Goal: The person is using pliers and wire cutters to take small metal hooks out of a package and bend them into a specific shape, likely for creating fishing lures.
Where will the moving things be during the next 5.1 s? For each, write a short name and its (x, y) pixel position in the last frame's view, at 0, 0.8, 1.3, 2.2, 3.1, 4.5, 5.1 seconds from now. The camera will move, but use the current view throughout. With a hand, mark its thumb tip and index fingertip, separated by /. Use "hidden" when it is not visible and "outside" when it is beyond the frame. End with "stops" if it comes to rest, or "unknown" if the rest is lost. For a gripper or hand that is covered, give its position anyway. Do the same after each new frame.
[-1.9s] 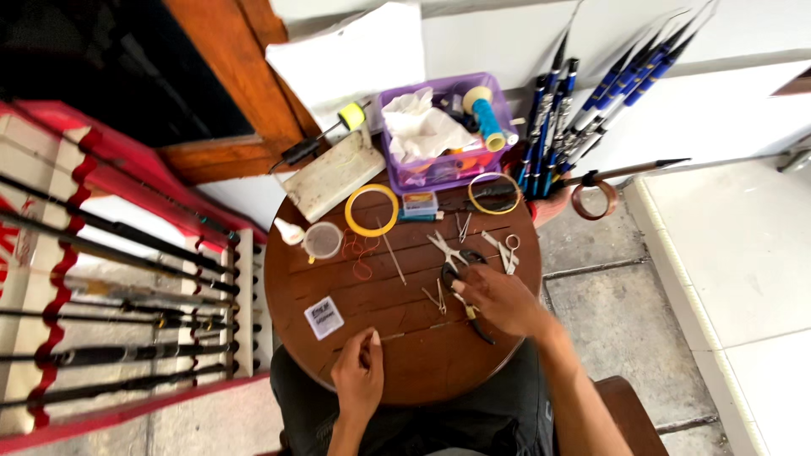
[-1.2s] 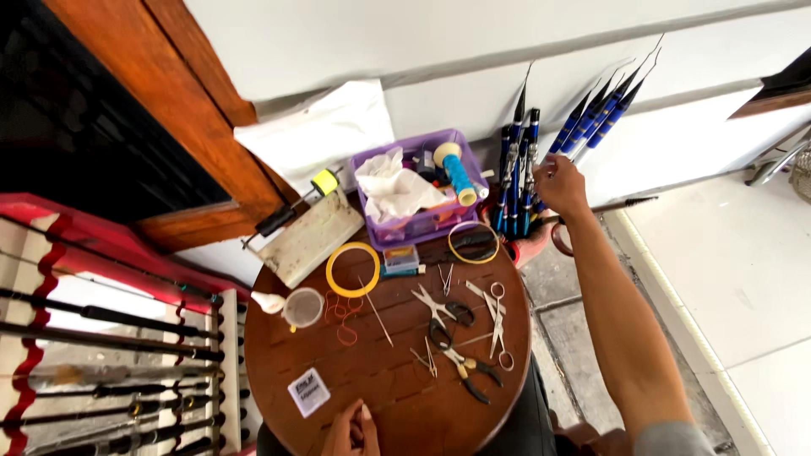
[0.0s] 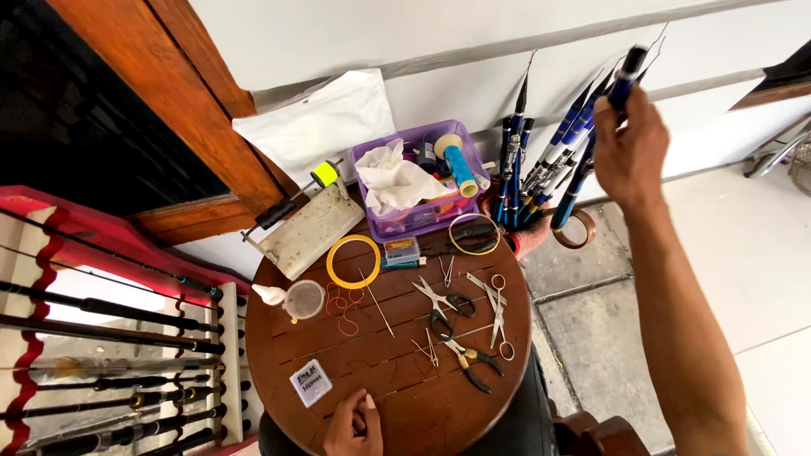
blue telescopic fishing rod: (593, 142) (452, 400) (425, 427) outside outside outside outside
left hand: (367, 399)/(366, 390) (396, 420)/(425, 402) (429, 440)/(434, 431) (388, 393)/(393, 371) (396, 423)/(407, 402) (407, 446)/(418, 431) (405, 438)/(421, 443)
right hand: (600, 106)/(604, 94) (453, 306)/(434, 289) (423, 371)/(407, 354) outside (412, 410)/(395, 403) (427, 372)/(422, 371) (420, 386)/(419, 365)

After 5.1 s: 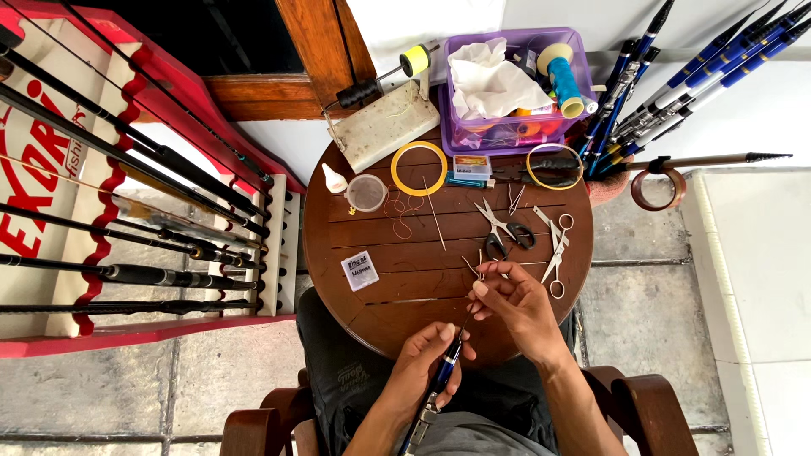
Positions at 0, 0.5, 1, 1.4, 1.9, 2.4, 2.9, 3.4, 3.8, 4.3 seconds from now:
blue telescopic fishing rod: (424, 418) (426, 416) (424, 411) (426, 403) (401, 330) (468, 265) (484, 251) (491, 234) (482, 229) (474, 228)
small clear plastic hook box: (360, 270) (360, 270) (360, 270) (360, 270) (360, 270) (360, 270) (360, 270) (365, 269) (382, 278) (404, 280)
left hand: (453, 330)/(466, 339) (459, 328)/(468, 340) (458, 324)/(466, 331) (455, 312)/(463, 317) (362, 212)/(370, 217) (356, 230)/(360, 227) (366, 246)/(350, 219) (382, 290)/(360, 244) (393, 295)/(381, 256) (415, 298)/(402, 259)
right hand: (477, 288)/(477, 271) (478, 289)/(477, 274) (473, 278)/(465, 274) (471, 282)/(459, 276) (412, 403)/(408, 389) (504, 288)/(504, 273) (518, 262)/(516, 250) (524, 247)/(523, 229) (512, 232)/(508, 216) (503, 232)/(499, 216)

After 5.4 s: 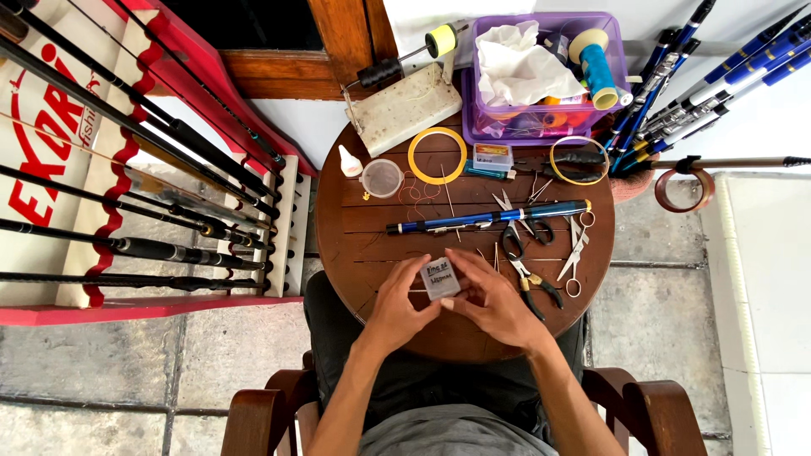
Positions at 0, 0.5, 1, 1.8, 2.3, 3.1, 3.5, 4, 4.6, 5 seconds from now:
small clear plastic hook box: (440, 279) (415, 280) (412, 280) (413, 273) (404, 262) (400, 261) (403, 261) (407, 264) stops
left hand: (439, 302)/(428, 255) (421, 303)/(409, 261) (418, 300)/(402, 260) (424, 297)/(391, 252) (429, 298)/(396, 253) (418, 295)/(388, 251) (423, 297)/(390, 251) (422, 297)/(395, 256) stops
right hand: (448, 298)/(444, 249) (435, 294)/(415, 288) (433, 295)/(413, 291) (418, 257)/(402, 246) (403, 239)/(399, 227) (426, 278)/(417, 263) (502, 222)/(500, 212) (550, 184)/(551, 180) (614, 217)/(607, 229) (612, 216)/(604, 227)

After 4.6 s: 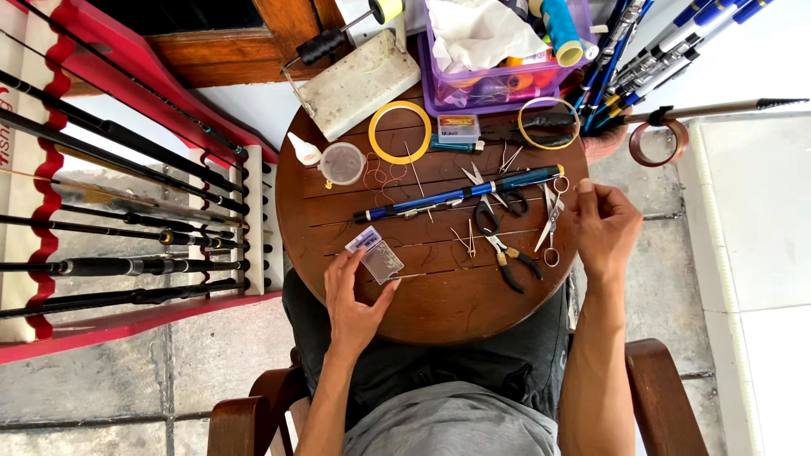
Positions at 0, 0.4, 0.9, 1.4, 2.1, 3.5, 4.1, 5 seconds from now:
cutting pliers with black and yellow handles: (509, 258) (509, 258) (509, 258) (503, 258) (511, 277) (427, 273) (435, 271) (449, 269)
left hand: (396, 283)/(365, 249) (397, 283)/(363, 247) (397, 283)/(363, 247) (392, 284)/(358, 249) (390, 282)/(357, 249) (353, 271)/(350, 263) (340, 278)/(338, 267) (372, 275)/(369, 243)
right hand: (583, 180)/(577, 192) (582, 179)/(575, 190) (578, 186)/(571, 196) (494, 280)/(514, 249) (525, 261)/(512, 281) (422, 281)/(425, 258) (396, 283)/(391, 245) (398, 283)/(388, 247)

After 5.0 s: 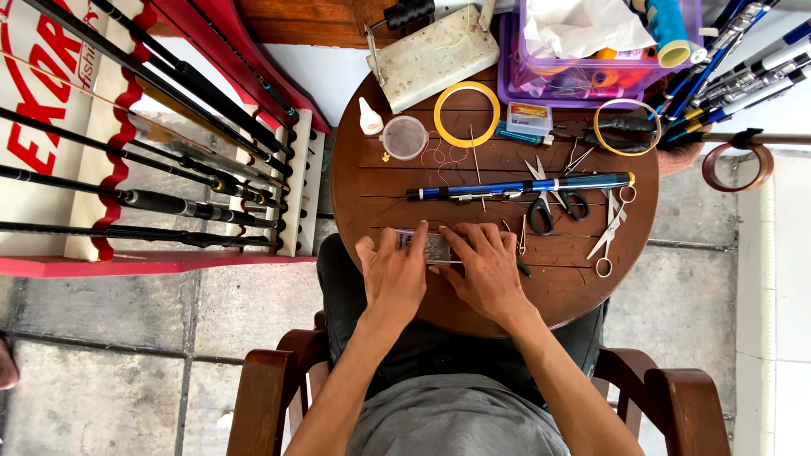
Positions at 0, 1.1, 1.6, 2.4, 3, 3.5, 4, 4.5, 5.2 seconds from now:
left hand: (421, 256)/(425, 224) (430, 250)/(429, 218) (433, 250)/(433, 219) (438, 247)/(433, 217) (435, 248)/(432, 219) (429, 248)/(429, 222) (436, 252)/(440, 226) (442, 254)/(447, 225) (448, 261)/(447, 233)
right hand: (445, 269)/(442, 231) (443, 266)/(443, 229) (444, 267)/(446, 230) (448, 256)/(444, 233) (444, 256)/(442, 231) (446, 254)/(446, 229) (451, 254)/(454, 233) (456, 258)/(464, 240) (467, 258)/(481, 234)

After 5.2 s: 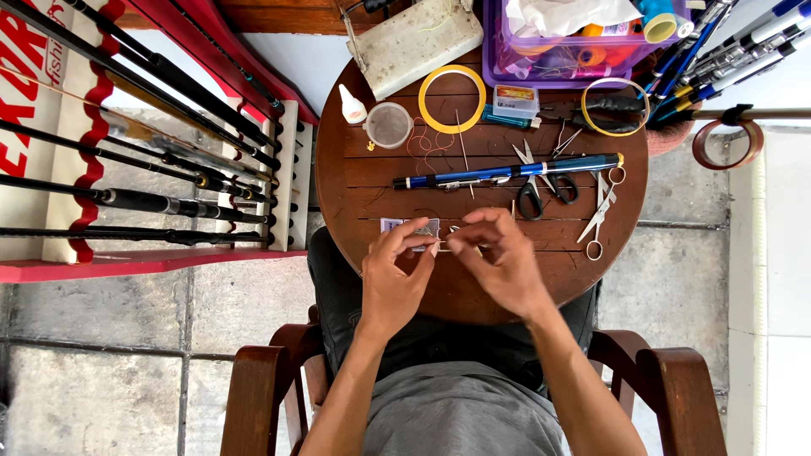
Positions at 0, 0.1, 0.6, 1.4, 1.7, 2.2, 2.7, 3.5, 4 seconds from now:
cutting pliers with black and yellow handles: (482, 250) (482, 250) (479, 251) (498, 277) (490, 280) (498, 277) (501, 279) (489, 278) (489, 278)
small metal fishing hook: (437, 246) (434, 245) (436, 255) (464, 249) (470, 252) (470, 256) stops
left hand: (434, 249)/(432, 220) (431, 253)/(428, 224) (431, 263)/(425, 238) (461, 254)/(445, 230) (466, 257)/(452, 230) (467, 263)/(453, 234) (468, 263)/(455, 233) (463, 263)/(450, 233) (463, 264)/(449, 237)
right hand: (454, 245)/(467, 220) (474, 239)/(483, 223) (480, 267)/(492, 239) (487, 275)/(469, 269) (473, 276)/(459, 266) (474, 277)/(464, 274) (473, 276)/(467, 275) (473, 278)/(474, 288) (476, 278)/(486, 294)

